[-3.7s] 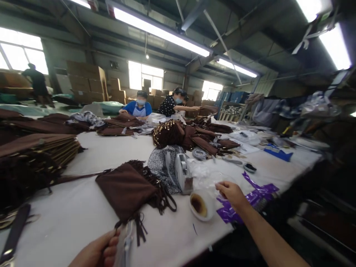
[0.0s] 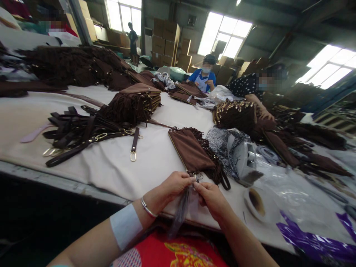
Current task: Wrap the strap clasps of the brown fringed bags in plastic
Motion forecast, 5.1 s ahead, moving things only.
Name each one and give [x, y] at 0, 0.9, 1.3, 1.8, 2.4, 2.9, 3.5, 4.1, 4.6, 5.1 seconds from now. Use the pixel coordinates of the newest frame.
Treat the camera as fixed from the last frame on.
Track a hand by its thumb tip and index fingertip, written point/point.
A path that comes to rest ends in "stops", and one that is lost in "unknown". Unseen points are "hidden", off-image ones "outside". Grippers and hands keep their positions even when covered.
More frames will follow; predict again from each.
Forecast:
strap in clear plastic sleeve: [181, 209] [184, 208] [181, 206] [180, 202] [181, 207] [180, 211] [181, 212] [177, 214] [174, 214] [180, 203]
left hand: [197, 180]/[193, 185] [197, 173]/[194, 174] [197, 175]/[193, 176] [196, 176]/[193, 177] [193, 182]/[191, 186] [191, 174]/[185, 183] [191, 181]/[187, 185] [189, 181]/[187, 187] [185, 181]/[185, 186] [189, 178]/[186, 187]
right hand: [194, 182]/[197, 193] [197, 180]/[202, 194] [198, 175]/[200, 188] [194, 172]/[197, 180] [198, 172]/[198, 179] [192, 176]/[187, 177] [193, 176]/[190, 180] [191, 178]/[188, 182] [234, 179]/[229, 176] [265, 168]/[261, 173]

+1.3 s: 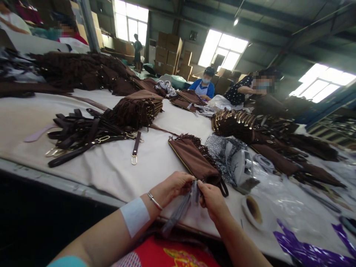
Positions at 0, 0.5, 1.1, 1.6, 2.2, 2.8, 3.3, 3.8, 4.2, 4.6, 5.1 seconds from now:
strap in clear plastic sleeve: [180, 210] [179, 207] [180, 212] [180, 215] [180, 217] [176, 218] [173, 218] [179, 208] [180, 203] [179, 205] [170, 221]
small piece of clear plastic film: [195, 189] [192, 187] [191, 182] [189, 187] [190, 188] [188, 190] [189, 190] [190, 189] [190, 188] [190, 188] [189, 191]
piece of clear tape: hidden hidden hidden hidden hidden hidden hidden hidden [254, 174] [252, 183] [227, 187]
left hand: [196, 179]/[193, 181] [196, 181]/[193, 182] [192, 186]/[191, 190] [190, 179]/[185, 188] [190, 185]/[186, 190] [188, 186]/[186, 191] [185, 186]/[185, 190] [189, 182]/[185, 191] [188, 182]/[183, 191] [187, 182]/[183, 191] [187, 188]/[184, 194]
right hand: [198, 180]/[200, 193] [194, 177]/[196, 185] [198, 177]/[197, 184] [192, 181]/[187, 181] [193, 181]/[190, 185] [191, 183]/[188, 186] [232, 185]/[228, 181] [262, 175]/[258, 181] [256, 170]/[256, 174] [255, 182]/[253, 187] [232, 191]/[227, 193]

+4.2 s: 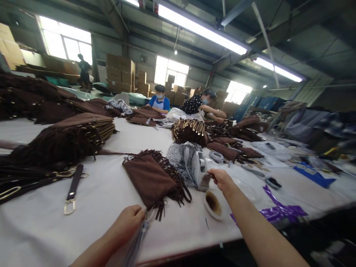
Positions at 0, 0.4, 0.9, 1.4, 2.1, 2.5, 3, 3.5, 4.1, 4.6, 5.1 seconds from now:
brown fringed bag: [151, 179] [151, 178] [150, 180] [149, 181] [148, 182] [149, 183] [149, 184] [149, 184] [143, 187] [146, 186] [147, 185]
strap in clear plastic sleeve: [137, 241] [136, 244] outside outside outside outside outside outside outside outside outside
small piece of clear plastic film: [149, 215] [149, 214] [149, 219] [144, 223] [145, 226] [144, 221] [143, 224] [145, 225] [148, 226] [148, 229] [145, 223]
piece of clear tape: [207, 173] [206, 181] [183, 197] [141, 216] [145, 222] [145, 219] [144, 222] hidden hidden hidden hidden
left hand: [146, 208]/[141, 222] [145, 208]/[141, 222] [145, 216]/[144, 225] [139, 227]/[141, 229] [143, 220]/[142, 228] [144, 217]/[144, 226] [143, 218]/[140, 228] [145, 242]/[149, 238] [145, 228]/[147, 230] [144, 227]/[143, 229] [142, 225]/[147, 226]
right hand: [207, 169]/[208, 172] [207, 180]/[208, 185] [187, 199]/[185, 202] [143, 215]/[148, 223] [151, 222]/[147, 227] [149, 224]/[148, 223] [147, 228]/[149, 224] [143, 220]/[149, 230] [147, 221]/[152, 230] [146, 224]/[151, 232] [148, 226]/[147, 232]

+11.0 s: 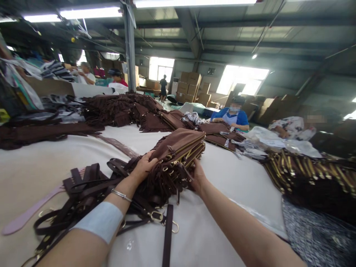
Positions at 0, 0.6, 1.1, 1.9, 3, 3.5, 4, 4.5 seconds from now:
stack of brown fringed bags: [174, 159] [212, 202] [232, 226] [241, 253] [245, 245] stops
brown wrist strap with gold clasp: [168, 236] [168, 236] [168, 236] outside outside outside outside outside
left hand: [157, 159]/[158, 152] [193, 195]/[200, 183] unknown
right hand: [192, 158]/[185, 161] [249, 228]/[243, 232] outside outside unknown

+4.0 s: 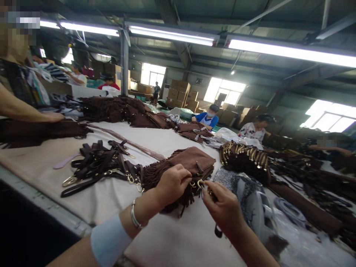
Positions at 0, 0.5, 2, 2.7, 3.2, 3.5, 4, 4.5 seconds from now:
brown wrist strap with gold clasp: [213, 204] [201, 180] [177, 226] [178, 220] [172, 218] [167, 181] [169, 160] [162, 166]
brown wrist strap with gold clasp: [234, 227] [234, 227] [234, 227] [234, 227] [225, 219] [224, 225] [230, 239] [211, 230]
left hand: [192, 180]/[191, 183] [187, 175]/[185, 178] [190, 192]/[188, 199] [198, 202]/[194, 204] [192, 198]/[187, 203] [177, 184]/[175, 181] [171, 161]/[171, 161] [197, 203]/[195, 206]
right hand: [206, 192]/[202, 186] [196, 175]/[196, 176] [194, 237]/[191, 236] [229, 252]/outside [231, 215]/[229, 214] [229, 210]/[225, 213] [224, 206]/[221, 212] [199, 212]/[196, 215]

